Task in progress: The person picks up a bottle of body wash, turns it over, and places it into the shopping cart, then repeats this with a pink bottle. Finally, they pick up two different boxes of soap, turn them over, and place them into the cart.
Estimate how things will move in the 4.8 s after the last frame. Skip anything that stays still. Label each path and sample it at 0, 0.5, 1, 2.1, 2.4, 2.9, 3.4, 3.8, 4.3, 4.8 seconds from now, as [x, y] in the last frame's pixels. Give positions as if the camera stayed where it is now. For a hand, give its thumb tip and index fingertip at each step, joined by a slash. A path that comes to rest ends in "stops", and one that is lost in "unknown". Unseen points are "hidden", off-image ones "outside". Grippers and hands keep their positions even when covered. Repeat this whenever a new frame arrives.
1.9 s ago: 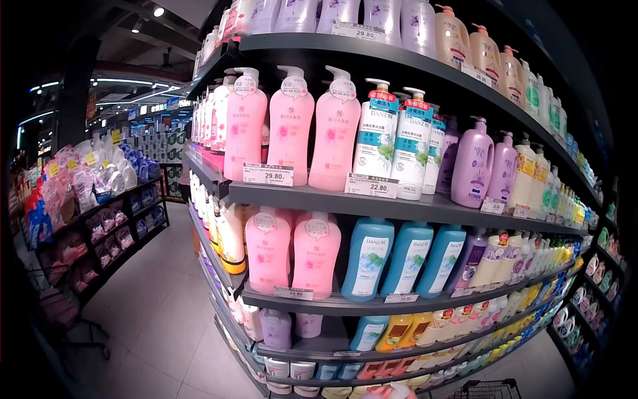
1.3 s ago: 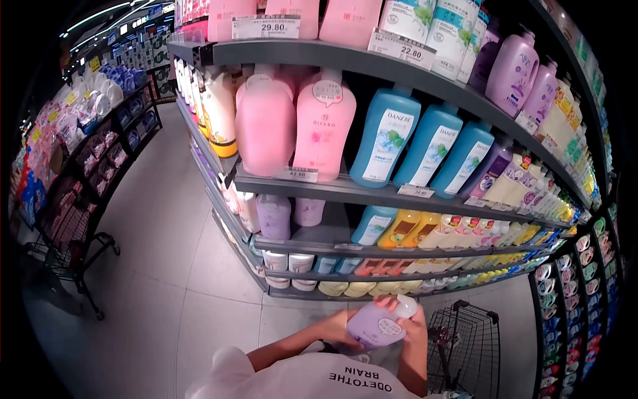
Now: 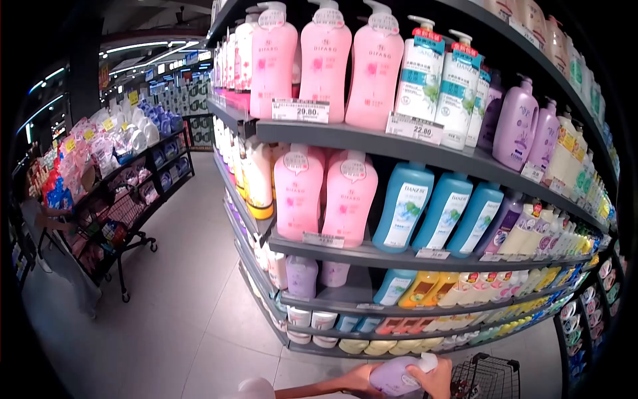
lavender body wash bottle: [395, 376] [383, 356] [369, 355] [453, 366] [480, 373] outside [526, 396] [530, 392] stops
white pump cap: [427, 362] [409, 348] [396, 342] [481, 360] [503, 363] [533, 387] [550, 389] [553, 385] stops
left hand: [383, 396]/[394, 370] [393, 384]/[402, 356] [382, 382]/[387, 352] [457, 386]/[468, 361] [474, 392]/[489, 369] outside/[497, 398] outside/[519, 395] outside/[519, 396] stops
right hand: [406, 369]/[420, 359] [393, 351]/[400, 342] [379, 346]/[382, 339] [470, 359]/[474, 353] [495, 363]/[499, 360] [526, 392]/[531, 388] [542, 392]/[556, 378] stops

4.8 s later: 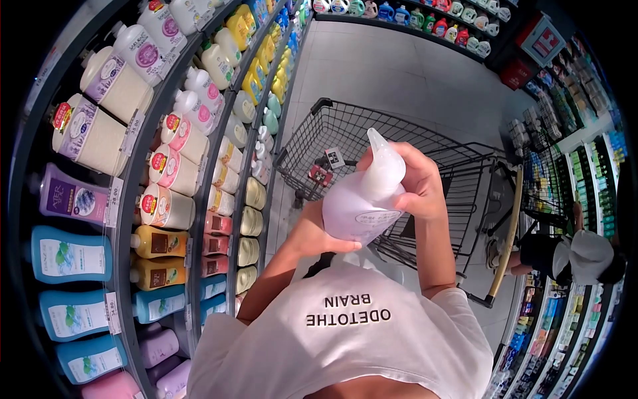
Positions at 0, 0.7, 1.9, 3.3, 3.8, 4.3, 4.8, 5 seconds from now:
lavender body wash bottle: [359, 211] [359, 210] [362, 220] [363, 239] [363, 244] [365, 264] [358, 292] [360, 291]
white pump cap: [384, 170] [382, 168] [415, 161] [435, 199] [434, 202] [474, 218] [517, 275] [516, 280]
left hand: [358, 243]/[356, 201] [357, 242]/[357, 198] [358, 253]/[358, 219] [360, 260]/[358, 215] [363, 262]/[361, 214] [366, 278]/[368, 227] [357, 286]/[360, 233] [356, 288]/[361, 233]
right hand: [392, 211]/[375, 151] [391, 204]/[374, 146] [439, 184]/[404, 120] [469, 255]/[427, 151] [454, 290]/[419, 152] [477, 317]/[470, 182] [563, 192]/[518, 251] [559, 187]/[516, 252]

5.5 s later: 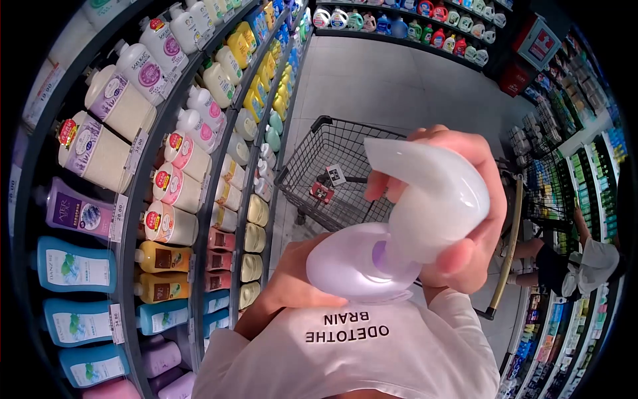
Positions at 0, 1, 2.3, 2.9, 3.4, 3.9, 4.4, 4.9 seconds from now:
lavender body wash bottle: [357, 264] [358, 237] [356, 227] [356, 229] [357, 225] [356, 229] [358, 233] [360, 233]
white pump cap: [434, 199] [381, 187] [365, 164] [366, 168] [358, 157] [354, 154] [357, 158] [362, 165]
left hand: [348, 301]/[351, 240] [356, 273]/[353, 228] [357, 256]/[354, 221] [357, 256]/[353, 221] [355, 247]/[356, 218] [355, 246]/[355, 220] [358, 247]/[358, 224] [361, 249]/[359, 227]
right hand: [505, 327]/[412, 121] [391, 216]/[371, 169] [379, 178]/[364, 166] [375, 181]/[358, 166] [367, 161]/[354, 160] [360, 159]/[347, 161] [365, 165]/[348, 164] [367, 168]/[352, 174]

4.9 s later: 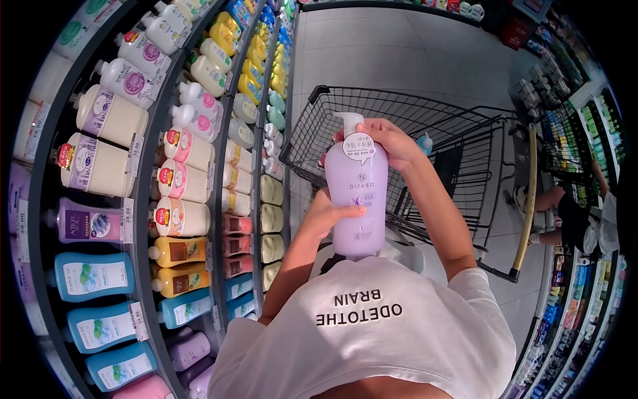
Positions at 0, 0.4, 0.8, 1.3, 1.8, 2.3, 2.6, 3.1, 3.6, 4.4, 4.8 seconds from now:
lavender body wash bottle: [357, 195] [368, 194] [387, 168] [388, 174] [406, 193] stops
white pump cap: [351, 123] [369, 124] [420, 116] [396, 153] [411, 167] hidden hidden hidden hidden [406, 184] [406, 184]
left hand: [363, 212]/[361, 189] [374, 212]/[372, 188] [387, 193]/[385, 157] [360, 205]/[355, 186] [323, 227]/[320, 219] [329, 222]/[325, 216] [323, 224]/[320, 218] [314, 226]/[316, 217] [308, 259]/[311, 252] [311, 355]/[313, 347] [311, 364]/[312, 353]
right hand: [357, 125]/[344, 134] [370, 131]/[361, 131] [409, 130]/[417, 127] [389, 163]/[401, 155] [415, 191]/[412, 181] [411, 191]/[405, 180] [407, 188]/[404, 173] [293, 215]/[298, 222] [299, 251]/[304, 252] [312, 350]/[313, 345] [312, 349]/[319, 346]

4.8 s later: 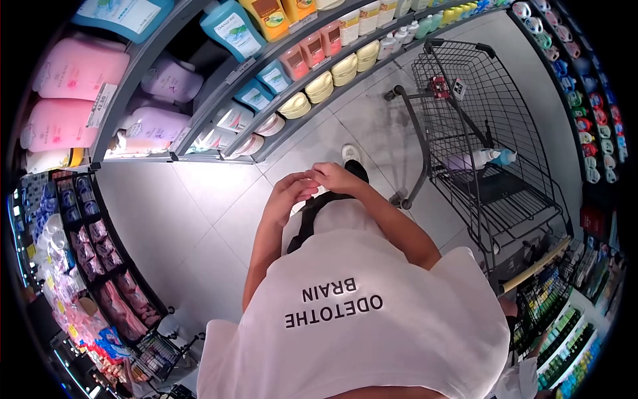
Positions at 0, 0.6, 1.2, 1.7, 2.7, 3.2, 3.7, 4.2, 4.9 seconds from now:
peach-pink body wash bottle with brown label: [332, 38] [332, 38] [332, 38] [336, 37] [335, 45] [339, 49] [345, 95] [372, 82] [453, 37]
left hand: [304, 182]/[312, 175] [319, 121]/[324, 123] [343, 32]/[354, 46] [327, 38]/[337, 39] [327, 36]/[338, 42] [335, 38]/[343, 46] [340, 75]/[350, 89] [362, 57]/[369, 68] [457, 18]/[456, 19]
right hand: [310, 173]/[315, 178] [350, 138]/[353, 140] [396, 62]/[392, 66] [338, 26]/[343, 22] [343, 37]/[352, 31] [355, 50]/[360, 40] [366, 88]/[360, 70] [390, 65]/[386, 65] [480, 21]/[463, 19]

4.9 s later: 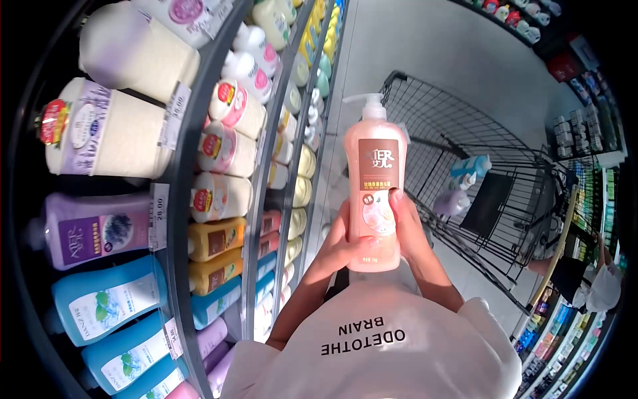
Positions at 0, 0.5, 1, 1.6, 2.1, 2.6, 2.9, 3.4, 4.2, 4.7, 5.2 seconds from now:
peach-pink body wash bottle with brown label: [375, 192] [389, 200] [370, 203] [371, 201] [393, 196] [414, 187] [405, 190] [394, 194] [440, 205] [452, 215] [449, 214]
left hand: [373, 241]/[367, 195] [372, 268]/[373, 190] [359, 254]/[359, 197] [362, 245]/[361, 199] [351, 235]/[370, 186] [370, 238]/[405, 215] [352, 231]/[413, 223] [341, 238]/[402, 223] [409, 275]/[404, 219] [404, 265]/[404, 234] [403, 263]/[403, 235]
right hand: [395, 191]/[373, 183] [386, 230]/[386, 183] [378, 232]/[370, 189] [385, 226]/[372, 184] [421, 221]/[389, 179] [449, 179]/[413, 168] [435, 185]/[408, 166] [424, 192]/[399, 172] [491, 180]/[419, 149] [503, 206]/[424, 156] [495, 201]/[423, 157]

